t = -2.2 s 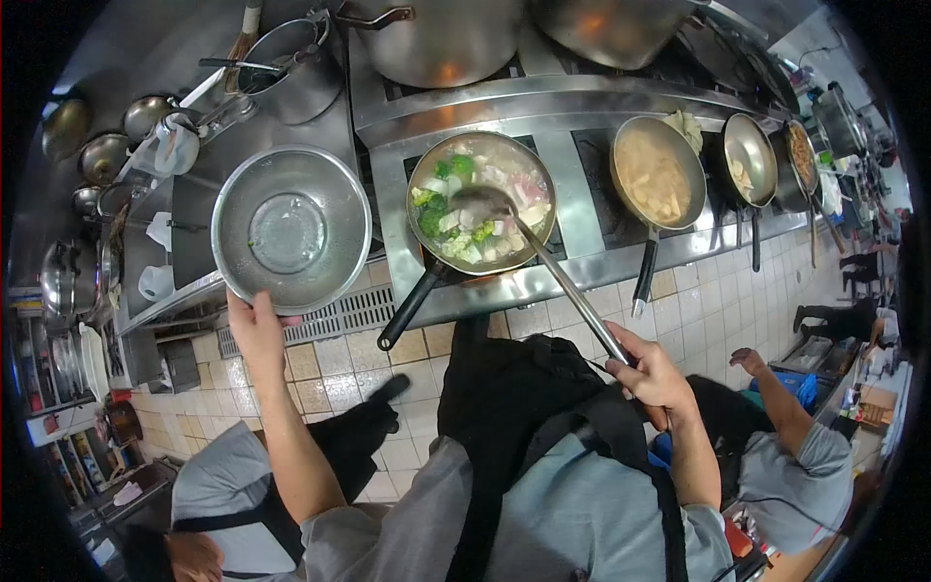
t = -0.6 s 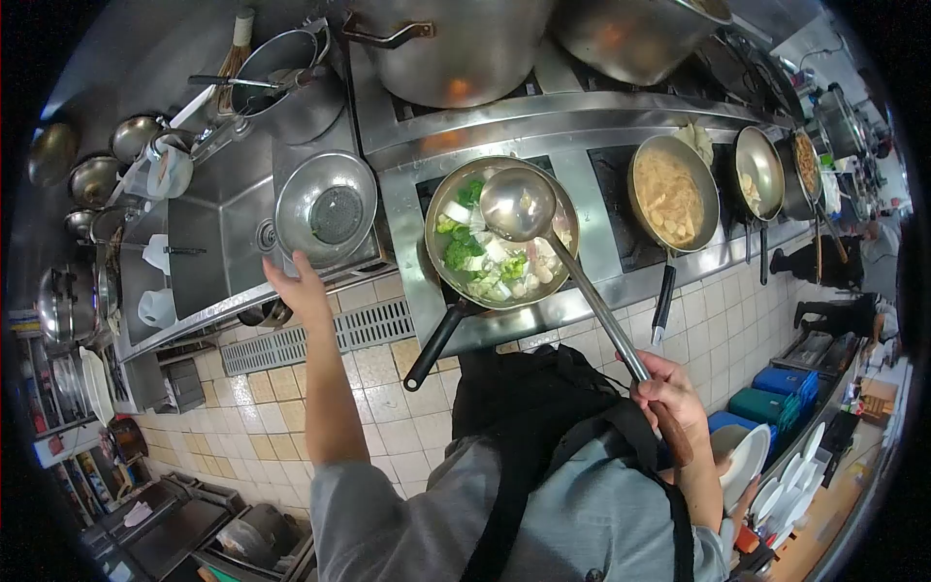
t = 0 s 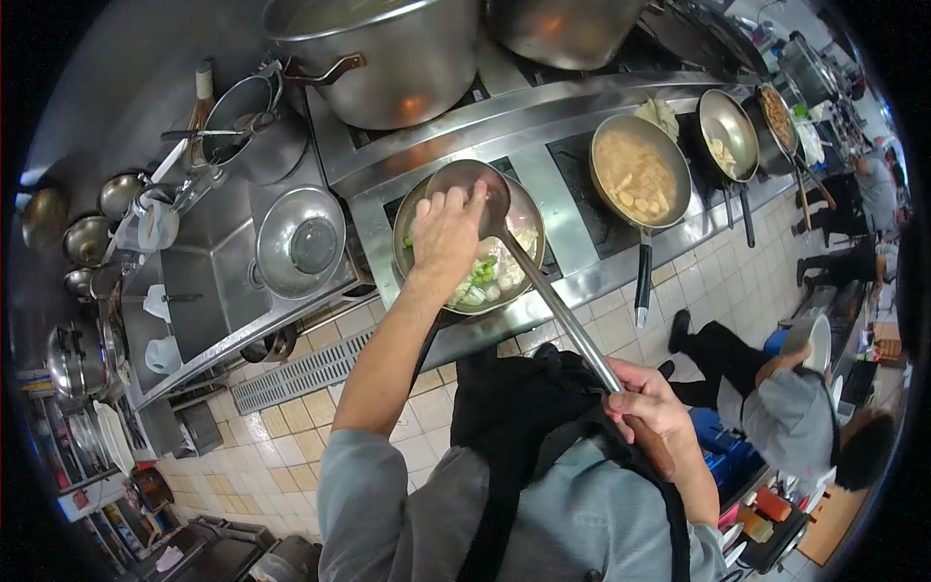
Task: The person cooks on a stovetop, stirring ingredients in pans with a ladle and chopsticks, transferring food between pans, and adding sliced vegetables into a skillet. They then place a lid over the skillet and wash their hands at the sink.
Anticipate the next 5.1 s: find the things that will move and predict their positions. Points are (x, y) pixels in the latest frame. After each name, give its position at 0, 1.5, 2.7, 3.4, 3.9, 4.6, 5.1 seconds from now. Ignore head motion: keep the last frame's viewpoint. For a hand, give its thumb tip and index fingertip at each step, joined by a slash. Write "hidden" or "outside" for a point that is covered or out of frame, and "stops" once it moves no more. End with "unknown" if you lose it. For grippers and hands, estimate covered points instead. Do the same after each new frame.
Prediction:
perforated steel colander: (301, 242) (301, 245) (275, 183) (186, 228) (203, 319) (205, 305) (285, 195)
steel ladle with wooden grip: (545, 291) (543, 291) (606, 259) (555, 249) (544, 227) (557, 220) (568, 243)
left hand: (467, 217)/(482, 184) (292, 280)/(296, 278) (266, 279)/(272, 264) (205, 327)/(207, 297) (241, 384)/(241, 366) (230, 384)/(229, 356) (292, 308)/(300, 272)
right hand: (610, 402)/(590, 360) (596, 390)/(587, 349) (632, 385)/(647, 354) (599, 368)/(607, 334) (586, 326)/(593, 294) (579, 285)/(594, 256) (603, 347)/(624, 320)

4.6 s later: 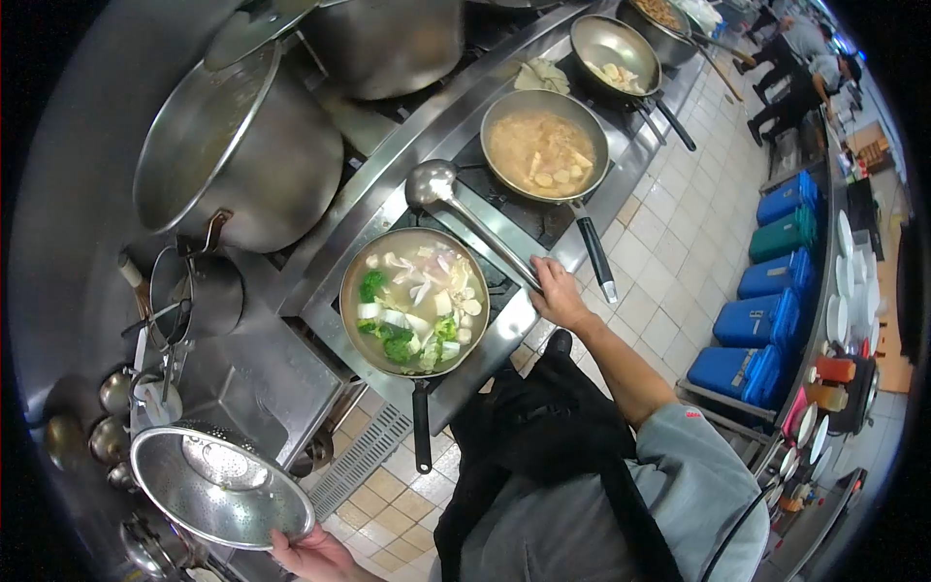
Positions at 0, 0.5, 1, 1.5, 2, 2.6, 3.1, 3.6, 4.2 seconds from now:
perforated steel colander: (221, 487) (212, 402) (646, 488) (806, 438) (761, 577) outside outside hidden hidden
steel ladle with wooden grip: (487, 237) (508, 255) (526, 266) stops
left hand: (272, 532)/(261, 511) (274, 473)/(267, 440) unknown
right hand: (536, 290)/(536, 255) (587, 334)/(595, 300) unknown

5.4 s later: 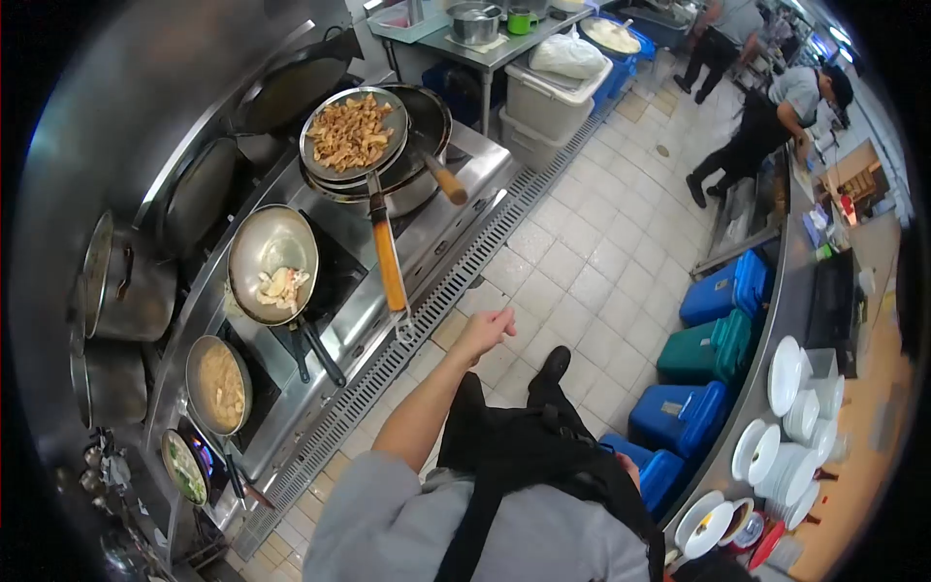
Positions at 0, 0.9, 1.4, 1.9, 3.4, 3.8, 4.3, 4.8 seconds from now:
left hand: (509, 314)/(511, 323) (483, 197)/(480, 199) (486, 202)/(485, 203) (487, 199)/(485, 201) (396, 485)/(388, 480) (327, 492)/(327, 488) (284, 516)/(287, 513) (325, 489)/(333, 491)
right hand: (610, 458)/(610, 451) (663, 340)/(662, 335) (645, 307)/(645, 303) (641, 303)/(640, 299) (484, 362)/(480, 352) (382, 374)/(378, 359) (315, 330)/(312, 323) (297, 351)/(295, 343)

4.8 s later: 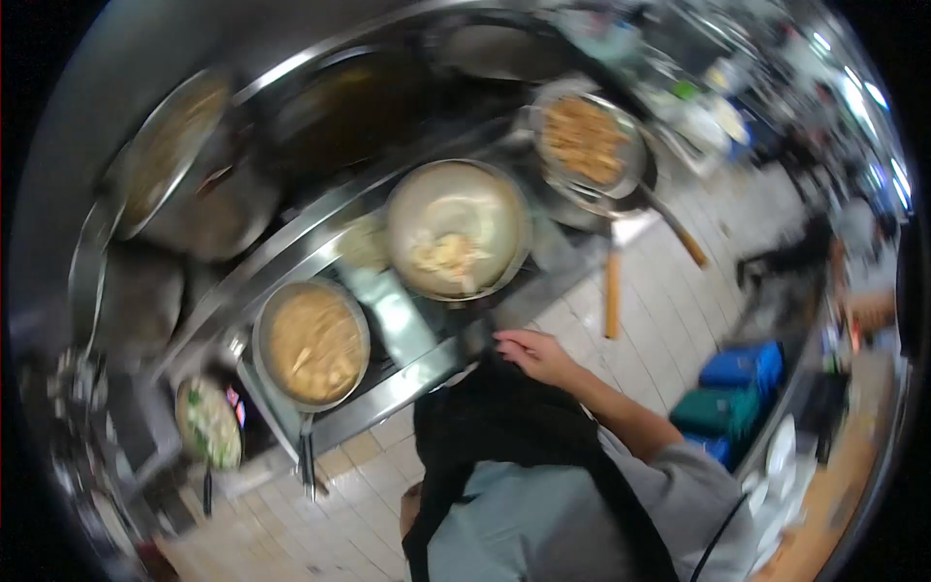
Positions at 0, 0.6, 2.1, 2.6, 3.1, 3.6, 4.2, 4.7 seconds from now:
left hand: (419, 481)/(423, 483) (430, 506)/(431, 506) (286, 578)/(291, 576) (296, 578)/(303, 579) (138, 515)/(140, 512) (91, 439)/(88, 429) (77, 370)/(77, 365) (86, 343)/(90, 339)
right hand: (510, 344)/(501, 332) (469, 349)/(457, 345) (214, 542)/(211, 540) (173, 524)/(171, 522) (164, 524)/(162, 520) (157, 488)/(156, 483) (146, 462)/(149, 458) (146, 455)/(148, 451)

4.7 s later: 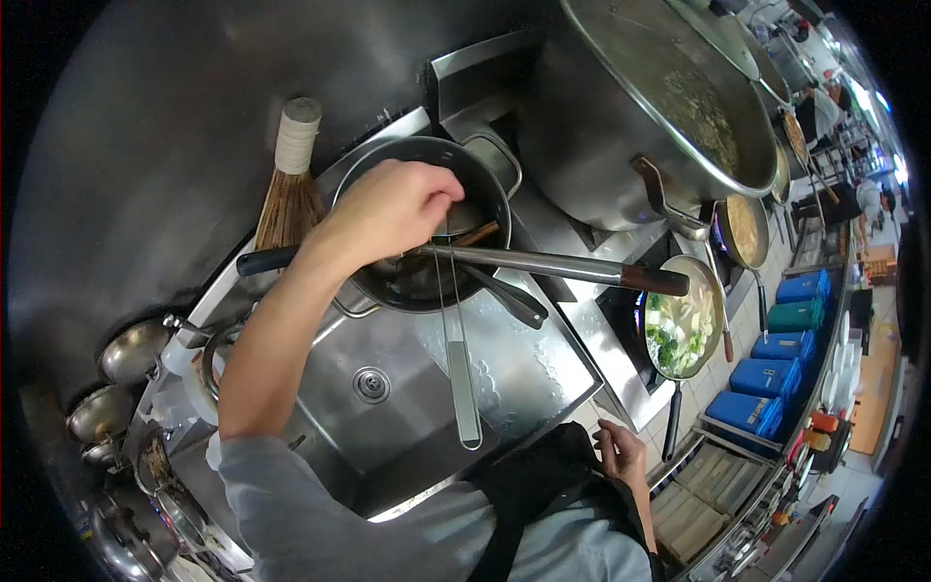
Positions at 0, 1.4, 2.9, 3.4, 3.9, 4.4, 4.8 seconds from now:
wooden chopstick: hidden hidden (826, 303) (810, 280) (774, 245) (770, 214) (774, 218)
wooden chopstick: hidden hidden (828, 350) (825, 286) (810, 243) (775, 207) (774, 210)
left hand: (446, 207)/(457, 197) (748, 526)/(758, 518) (825, 306)/(827, 297) (811, 278)/(809, 273) (776, 244)/(773, 240) (771, 216)/(767, 213) (774, 219)/(771, 217)
right hand: (603, 431)/(601, 423) (725, 516)/(736, 507) (833, 356)/(829, 350) (828, 287)/(826, 284) (815, 245)/(810, 241) (779, 206)/(773, 203) (778, 205)/(771, 204)

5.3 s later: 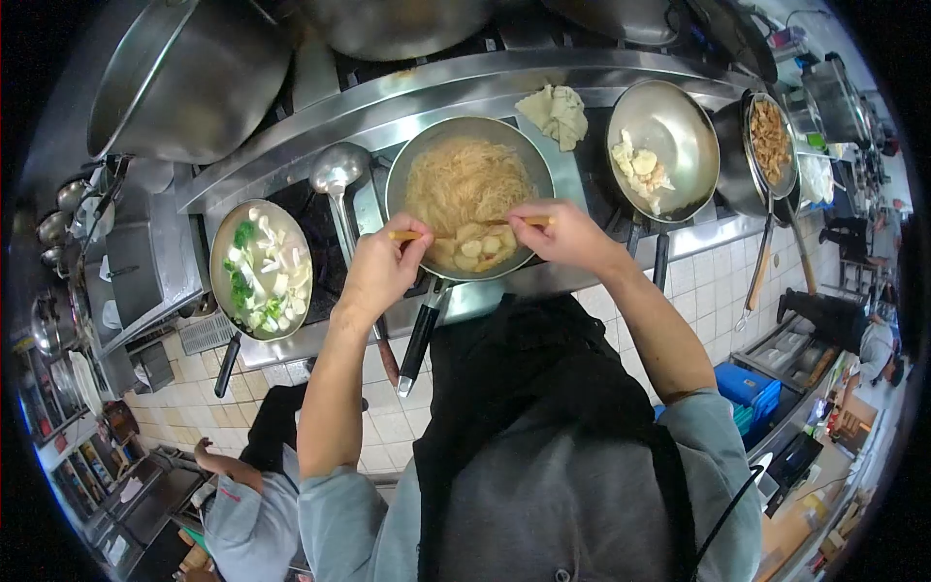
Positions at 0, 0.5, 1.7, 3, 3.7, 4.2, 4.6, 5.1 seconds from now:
wooden chopstick: (422, 236) (411, 160) (414, 185) (396, 185) (412, 189) (635, 290) (622, 368) (418, 522)
wooden chopstick: (518, 221) (539, 158) (511, 184) (516, 182) (539, 213) (631, 310) (629, 357) (444, 514)
left hand: (424, 229)/(419, 224) (415, 163)/(409, 154) (410, 181)/(404, 175) (402, 178)/(396, 174) (420, 187)/(417, 180) (630, 317)/(667, 293) (611, 380)/(617, 363) (398, 535)/(380, 509)
right hand: (527, 213)/(519, 204) (534, 164)/(529, 156) (525, 175)/(516, 173) (512, 181)/(504, 169) (546, 222)/(539, 215) (619, 299)/(616, 276) (692, 300)/(701, 264) (657, 273)/(650, 265)

